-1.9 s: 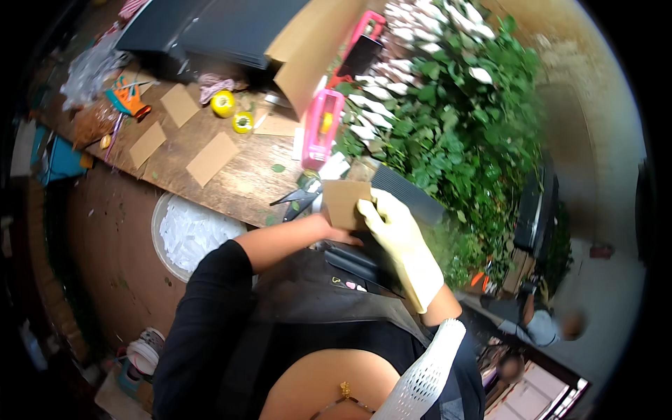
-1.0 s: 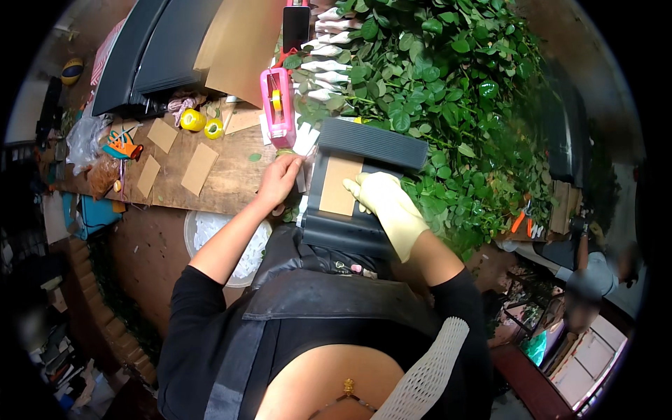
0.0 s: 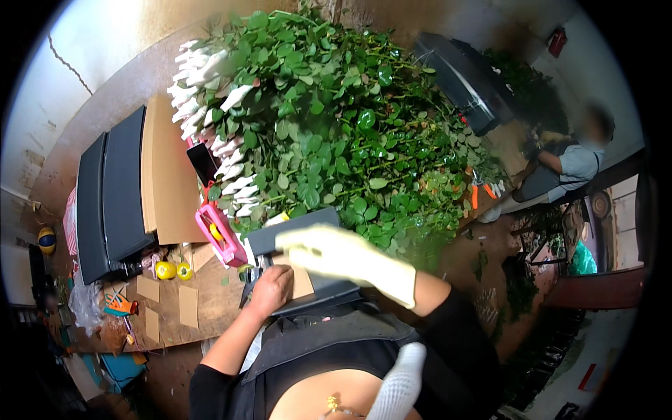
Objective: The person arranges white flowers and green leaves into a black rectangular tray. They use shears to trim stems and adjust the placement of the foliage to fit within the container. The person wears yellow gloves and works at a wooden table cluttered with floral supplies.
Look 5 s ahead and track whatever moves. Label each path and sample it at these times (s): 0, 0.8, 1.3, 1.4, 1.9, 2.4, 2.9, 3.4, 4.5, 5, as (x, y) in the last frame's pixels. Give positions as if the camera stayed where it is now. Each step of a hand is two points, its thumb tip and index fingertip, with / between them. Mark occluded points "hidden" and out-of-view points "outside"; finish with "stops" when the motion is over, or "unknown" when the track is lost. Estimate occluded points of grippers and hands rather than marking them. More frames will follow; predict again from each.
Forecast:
brown cardboard piece: (297, 279) (293, 275) (296, 273) (294, 273) (295, 273) (295, 277) (296, 272) (289, 263) stops
long-stemmed rose: hidden hidden (298, 1) (290, 1) (270, 34) (251, 59) (305, 142) (346, 271) (348, 279) (348, 279)
long-stemmed rose: hidden hidden hidden hidden hidden hidden (288, 98) (288, 98) (363, 261) (348, 265)
long-stemmed rose: hidden hidden hidden hidden hidden hidden hidden (280, 138) (280, 138) (301, 153)
left hand: (289, 283)/(292, 272) (286, 286)/(291, 274) (292, 283)/(295, 273) (291, 285)/(293, 274) (292, 286)/(294, 275) (293, 288)/(294, 277) (292, 282)/(294, 272) (303, 297)/(287, 257) (300, 298)/(290, 268) (298, 286)/(298, 275)
right hand: (296, 255)/(282, 240) (294, 34)/(282, 20) (302, 8)/outside (292, 2)/(287, 0) (258, 32)/(262, 33) (249, 57)/(255, 61) (340, 136)/(327, 130) (370, 267)/(356, 261) (404, 249)/(403, 248) (308, 171)/(308, 160)

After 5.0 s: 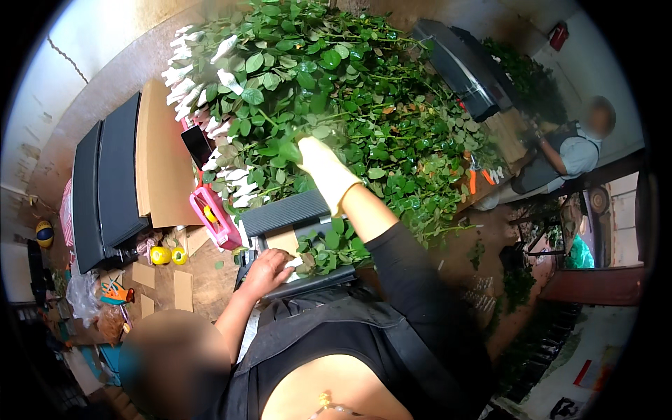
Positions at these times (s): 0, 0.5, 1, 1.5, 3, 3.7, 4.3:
long-stemmed rose: (289, 134) (324, 239) (343, 243) (343, 243) (343, 243) hidden hidden
long-stemmed rose: hidden hidden hidden (284, 132) (343, 233) hidden hidden
long-stemmed rose: hidden hidden hidden hidden (332, 158) (360, 226) (335, 220)
white mesh bud sleeve: hidden hidden hidden hidden (259, 140) (305, 265) (292, 229)
left hand: (292, 270)/(291, 259) (285, 271)/(276, 248) (290, 272)/(285, 249) (287, 264)/(285, 250) (288, 259)/(280, 236) (292, 256)/(281, 236) (292, 250)/(280, 241)
right hand: (298, 154)/(298, 144) (344, 221)/(353, 227) (354, 186)/(351, 173) (306, 112)/(306, 110) (364, 170)/(358, 153) (407, 188)/(397, 180) (312, 236)/(313, 221)

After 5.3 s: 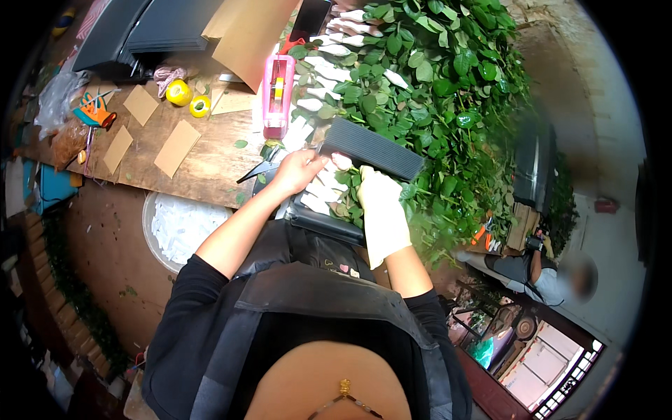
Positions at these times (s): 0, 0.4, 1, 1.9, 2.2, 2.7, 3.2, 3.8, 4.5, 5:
white mesh bud sleeve: (336, 161) (293, 159) hidden hidden hidden hidden hidden hidden hidden hidden
white mesh bud sleeve: (322, 191) (322, 191) (322, 191) (278, 172) hidden hidden hidden hidden hidden hidden
white mesh bud sleeve: (315, 204) (315, 204) (315, 204) (315, 204) (318, 204) (272, 195) hidden hidden hidden hidden
left hand: (327, 161)/(316, 168) (285, 147)/(285, 156) (304, 163)/(303, 173) (268, 165)/(264, 174) (314, 196)/(299, 201) (257, 179)/(248, 193) (319, 201)/(305, 166) (311, 179)/(313, 164) (315, 211)/(317, 161) (322, 201)/(317, 164)
right hand: (366, 178)/(365, 172) (354, 183)/(364, 170) (349, 189)/(360, 171) (341, 202)/(345, 199) (340, 215)/(341, 208) (340, 209)/(339, 207) (336, 211)/(343, 205) (324, 200)/(323, 202) (328, 203)/(336, 198) (336, 194)/(345, 188)

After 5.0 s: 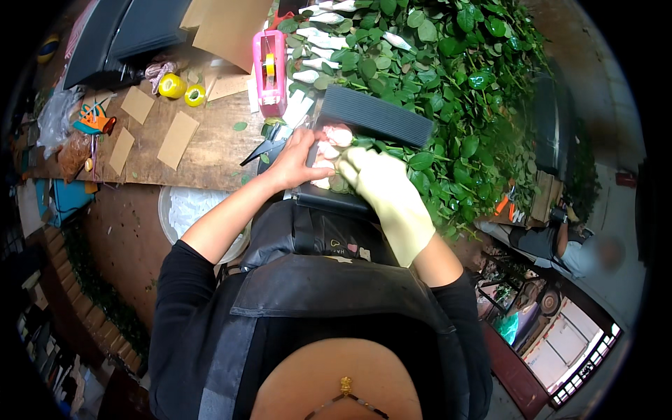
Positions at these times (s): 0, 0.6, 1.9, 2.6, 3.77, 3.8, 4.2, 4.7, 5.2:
black corrugated wrapping sheet: (368, 138) (368, 138) (368, 138) (368, 138) (354, 202) (356, 193) (358, 158) (363, 149) (375, 124)
left hand: (330, 175)/(322, 136) (332, 163)/(326, 147) (331, 159)/(327, 135) (328, 151)/(320, 137) (328, 150)/(318, 137) (327, 150)/(317, 138) (311, 140)/(313, 135) (347, 177)/(363, 142) (360, 161)/(376, 143)
right hand: (343, 166)/(353, 159) (346, 166)/(347, 160) (347, 155)/(349, 152) (353, 153)/(345, 128) (405, 237)/(395, 235) (413, 239)/(401, 235) (355, 175)/(364, 157) (355, 181)/(360, 173) (199, 157)/(174, 145)

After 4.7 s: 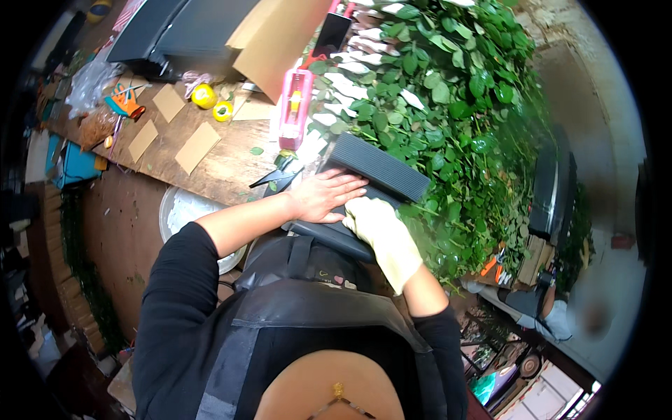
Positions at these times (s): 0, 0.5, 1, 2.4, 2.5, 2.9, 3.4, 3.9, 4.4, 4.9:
brown cardboard piece: (197, 148) (191, 149) (217, 162) (338, 200) (339, 199) (338, 199) (349, 193) stops
black corrugated wrapping sheet: (362, 196) (378, 175) (380, 176) (375, 198) stops
long-stemmed rose: hidden hidden hidden (460, 149) (460, 146) (451, 166) (383, 236) (375, 249) stops
long-stemmed rose: hidden hidden hidden (499, 28) (499, 28) (499, 28) (499, 28) (499, 28) (499, 28) (439, 30)
left hand: (344, 219)/(364, 189) (358, 207)/(376, 193) (360, 212)/(376, 195) (321, 209)/(327, 201) (320, 209)/(327, 201) (315, 207)/(324, 199) (314, 229)/(331, 164) (312, 227)/(320, 215) (309, 229)/(316, 219) (307, 228)/(313, 220)
right hand: (350, 225)/(356, 218) (214, 171)/(194, 153) (231, 157)/(232, 150) (403, 161)/(398, 160) (456, 132)/(459, 124) (472, 177)/(474, 161) (402, 244)/(405, 255) (423, 141)/(432, 123) (496, 52)/(504, 48) (435, 36)/(430, 38)

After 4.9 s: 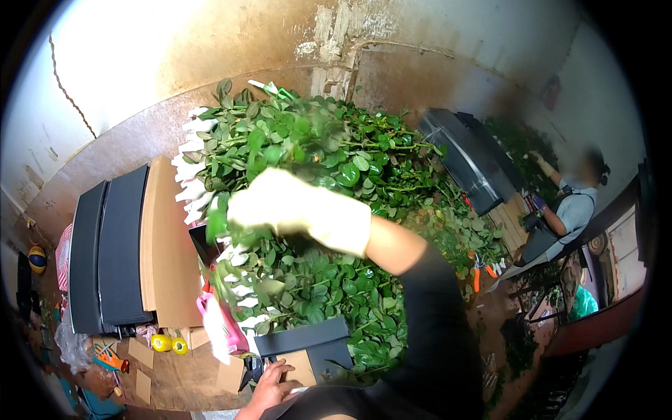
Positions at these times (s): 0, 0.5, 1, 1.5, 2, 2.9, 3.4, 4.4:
long-stemmed rose: (247, 205) (360, 369) stops
long-stemmed rose: hidden hidden (271, 155) (274, 157) (289, 239) (313, 240) (326, 242) (356, 361)
left hand: (298, 394)/(299, 386) (304, 393)/(300, 367) (297, 391)/(302, 375) (295, 389)/(304, 377) (301, 393)/(301, 375) (298, 390)/(299, 371) (301, 379)/(303, 368) (298, 379)/(299, 372)
right hand: (251, 211)/(250, 214) (373, 369)/(364, 363) (295, 146)/(282, 121) (293, 151)/(294, 151) (320, 239)/(317, 234) (341, 244)/(336, 231) (376, 251)/(366, 233) (451, 270)/(454, 250)

